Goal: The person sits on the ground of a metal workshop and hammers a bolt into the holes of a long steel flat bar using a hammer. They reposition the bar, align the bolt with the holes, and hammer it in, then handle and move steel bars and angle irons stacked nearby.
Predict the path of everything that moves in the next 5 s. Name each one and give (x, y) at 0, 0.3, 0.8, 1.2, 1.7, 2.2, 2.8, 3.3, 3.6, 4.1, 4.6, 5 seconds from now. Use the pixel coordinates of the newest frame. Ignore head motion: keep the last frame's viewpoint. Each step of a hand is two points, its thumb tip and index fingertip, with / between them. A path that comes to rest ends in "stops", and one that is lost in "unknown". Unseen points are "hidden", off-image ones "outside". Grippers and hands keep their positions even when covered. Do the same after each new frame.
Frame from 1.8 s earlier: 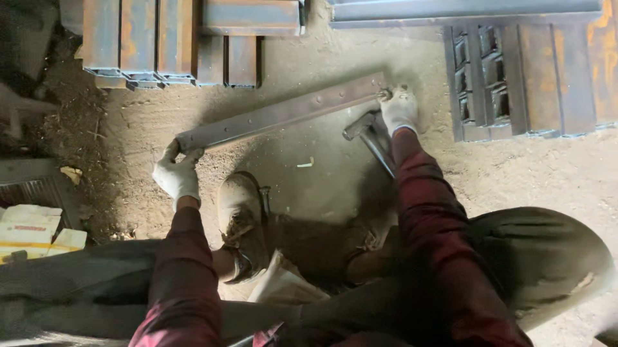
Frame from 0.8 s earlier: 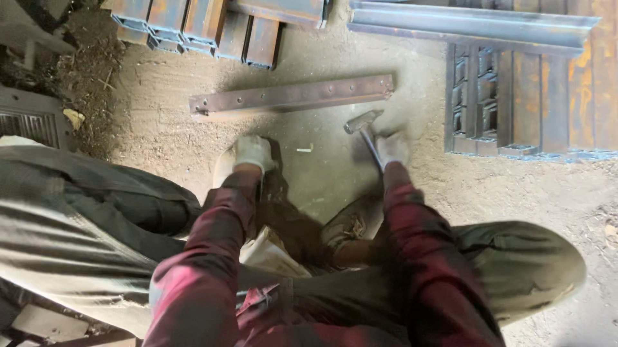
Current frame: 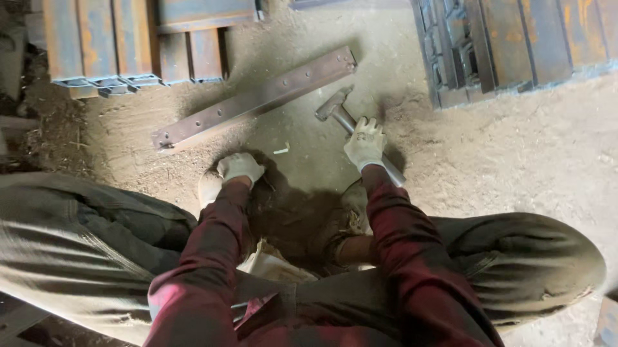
long steel bar with holes: (255, 100) (255, 100) (255, 100) (255, 100) (255, 100) (255, 100) (255, 100) (232, 91) (236, 99) (210, 79) stops
steel hammer: (350, 127) (373, 88) outside (346, 104) (306, 74) (307, 32) (280, 153) stops
bolt-shaped steel punch: hidden (296, 118) (323, 15) (350, 51) (339, 47) (336, 36) (294, 24) (188, 100) (98, 142) (88, 131) (122, 103) (136, 103)
left hand: (262, 166)/(249, 161) (288, 98)/(285, 93) (322, 32)/(319, 26) (351, 59)/(354, 45) (334, 53)/(332, 49) (327, 40)/(327, 34) (303, 31)/(305, 25) (199, 104)/(194, 98) (110, 137)/(105, 134) (106, 126)/(112, 123) (144, 101)/(147, 100) (155, 100)/(155, 94)
right hand: (348, 135)/(363, 120) (347, 148)/(362, 132) (328, 140)/(345, 129) (357, 164)/(375, 149) (320, 148)/(327, 144) (341, 69)/(352, 57) (309, 126)/(326, 120) (330, 74)/(335, 69) (332, 78)/(339, 78) (319, 58)/(327, 48) (319, 48)/(333, 44) (310, 54)/(327, 52)

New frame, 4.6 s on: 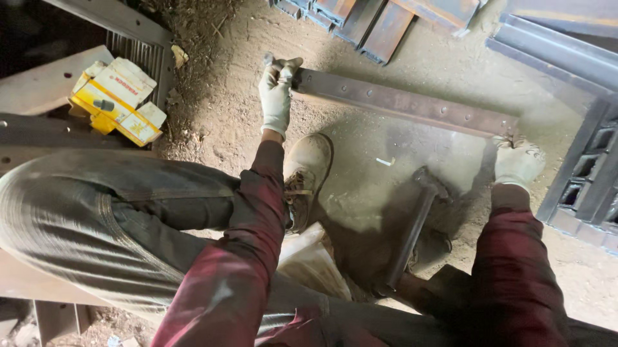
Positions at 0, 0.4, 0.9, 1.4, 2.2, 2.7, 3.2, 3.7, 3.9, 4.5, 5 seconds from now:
long steel bar with holes: (398, 103) (398, 106) (391, 99) (391, 99) (391, 99) (378, 101) (353, 97) (338, 89) (337, 84) (322, 80) (327, 84)
steel hammer: (415, 222) (415, 222) (399, 223) (289, 116) (282, 97) (328, 191) (318, 188) (311, 200) (314, 197) (313, 209) (305, 226)
bolt-shaped steel punch: (274, 64) (286, 70) (286, 71) (303, 58) (314, 64) (394, 96) (357, 69) (338, 76) (343, 67) (445, 131) (458, 138)
left hand: (288, 66)/(291, 67) (298, 72)/(301, 64) (296, 71)/(294, 61) (306, 57)/(300, 59) (312, 71)/(310, 63) (380, 96)/(379, 92) (356, 78)/(342, 76) (334, 77)/(328, 65) (332, 76)/(328, 62) (432, 130)/(451, 128) (451, 132)/(473, 135)
right hand: (500, 131)/(517, 136) (488, 131)/(503, 139) (402, 199)/(414, 203) (331, 153)/(337, 154) (349, 168)/(353, 159) (307, 229)/(326, 220) (280, 224)/(306, 215) (268, 235)/(297, 227) (266, 236)/(298, 230) (286, 250)/(302, 241) (291, 260)/(317, 248)

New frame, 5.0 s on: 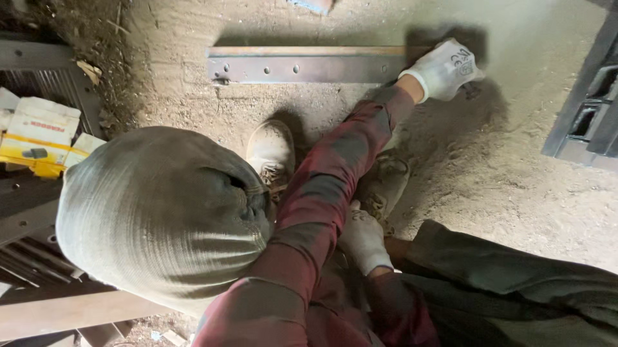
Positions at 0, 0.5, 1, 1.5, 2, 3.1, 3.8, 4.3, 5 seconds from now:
long steel bar with holes: (333, 66) (327, 68) (307, 73) (307, 73) (307, 73) (307, 73) (311, 73) (294, 79) (294, 79)
steel hammer: (329, 201) (326, 213) (323, 226) (348, 198) (418, 209) (402, 212) (303, 226) (296, 218) (284, 196)
bolt-shaped steel punch: (471, 85) (465, 92) (428, 33) (437, 53) (444, 74) (429, 42) (305, 80) (157, 33) (190, 52)
left hand: (464, 80)/(487, 78) (454, 89)/(472, 83) (459, 42)/(458, 46) (438, 68)/(439, 59) (438, 79)/(441, 65) (429, 44)/(436, 20) (301, 81)/(306, 54) (173, 24)/(184, 20) (206, 47)/(202, 42)
right hand: (333, 223)/(353, 208) (335, 226)/(351, 211) (316, 228)/(331, 221) (334, 221)/(358, 196) (389, 226)/(401, 214) (367, 247)/(360, 256) (282, 261)/(282, 263) (275, 266)/(280, 266) (267, 258)/(273, 246)

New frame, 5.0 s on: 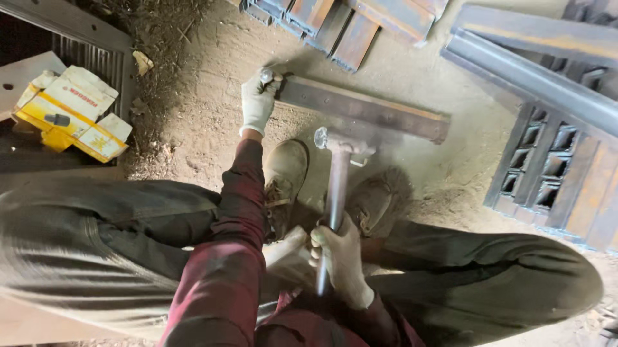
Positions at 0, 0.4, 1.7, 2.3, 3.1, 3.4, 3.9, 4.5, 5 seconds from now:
long steel bar with holes: (362, 107) (362, 107) (362, 107) (334, 114) (332, 118) (339, 106) stops
steel hammer: (337, 188) (331, 138) (344, 247) stops
bolt-shaped steel punch: (267, 79) (273, 76) (230, 94) (230, 96) (219, 92) (233, 67) (234, 64) (235, 59) (231, 58)
left hand: (279, 79)/(279, 75) (283, 71)/(281, 70) (232, 96)/(225, 92) (247, 106)/(230, 95) (240, 101)/(229, 91) (254, 77)/(237, 62) (240, 88)/(236, 61) (245, 93)/(235, 60) (243, 91)/(233, 60)
right hand: (318, 233)/(323, 225) (313, 171)/(322, 170) (395, 200)/(401, 195) (420, 167)/(434, 160) (424, 148)/(430, 153) (431, 128)/(440, 123) (434, 144)/(448, 122) (437, 145)/(447, 119) (440, 144)/(448, 118)

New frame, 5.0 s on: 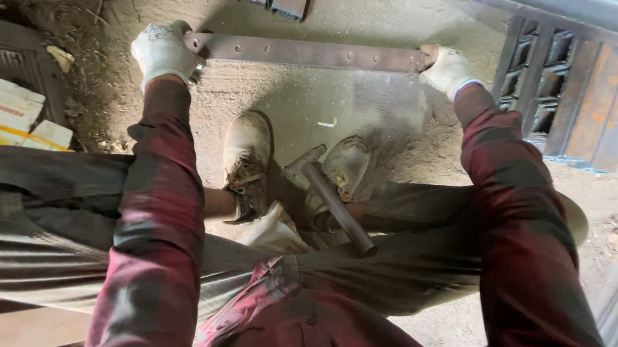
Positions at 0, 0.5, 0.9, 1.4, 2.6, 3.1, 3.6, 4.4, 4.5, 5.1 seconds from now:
long steel bar with holes: (307, 54) (305, 55) (304, 53) (310, 54) (296, 56) (292, 47) (292, 47) (292, 47) (292, 47) (296, 67)
steel hammer: (332, 199) (332, 199) (332, 199) (332, 199) (332, 199) (332, 199) (319, 141) (466, 100) (306, 70) (332, 173)
bolt-shaped steel punch: (182, 29) (177, 35) (182, 81) (174, 32) (255, 45) (260, 41) (269, 39) (289, 31) (285, 34) (240, 8)
left hand: (203, 62)/(185, 30) (196, 63)/(181, 33) (183, 100)/(167, 89) (189, 58)/(193, 41) (264, 45)/(263, 37) (264, 47)/(264, 36) (271, 46)/(271, 32) (284, 42)/(284, 32) (284, 36)/(282, 22) (238, 20)/(233, 21)
right hand: (418, 76)/(423, 46) (412, 73)/(419, 59) (416, 70)/(421, 57) (410, 76)/(419, 55) (408, 87)/(425, 48) (315, 211)/(351, 214) (311, 179)/(318, 168) (380, 70)/(384, 57) (307, 119)/(306, 113) (336, 190)/(362, 184)

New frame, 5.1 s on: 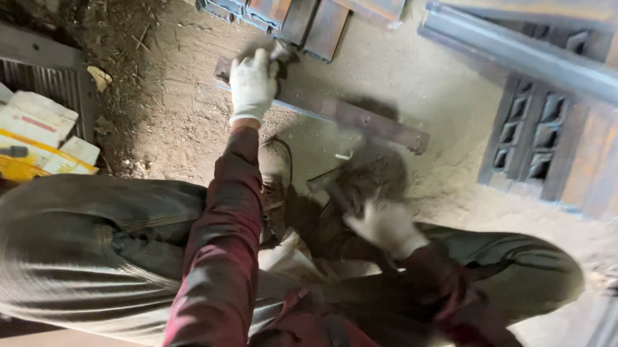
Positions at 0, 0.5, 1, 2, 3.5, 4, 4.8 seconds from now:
steel hammer: (348, 204) (350, 222) (350, 222) (350, 222) (338, 215) (405, 184) (391, 193)
bolt-shaped steel punch: (278, 52) (265, 62) (233, 46) (200, 42) (373, 110) (379, 105) (383, 99)
left hand: (275, 62)/(269, 62) (265, 73)/(256, 76) (237, 63)/(229, 65) (225, 55)/(215, 45) (373, 116)/(375, 108) stops
right hand: (350, 220)/(373, 215) (406, 158)/(431, 134) (404, 158)/(418, 132) (400, 142)/(418, 117) (332, 242)/(332, 253) (365, 223)/(369, 222) (376, 240)/(369, 235)

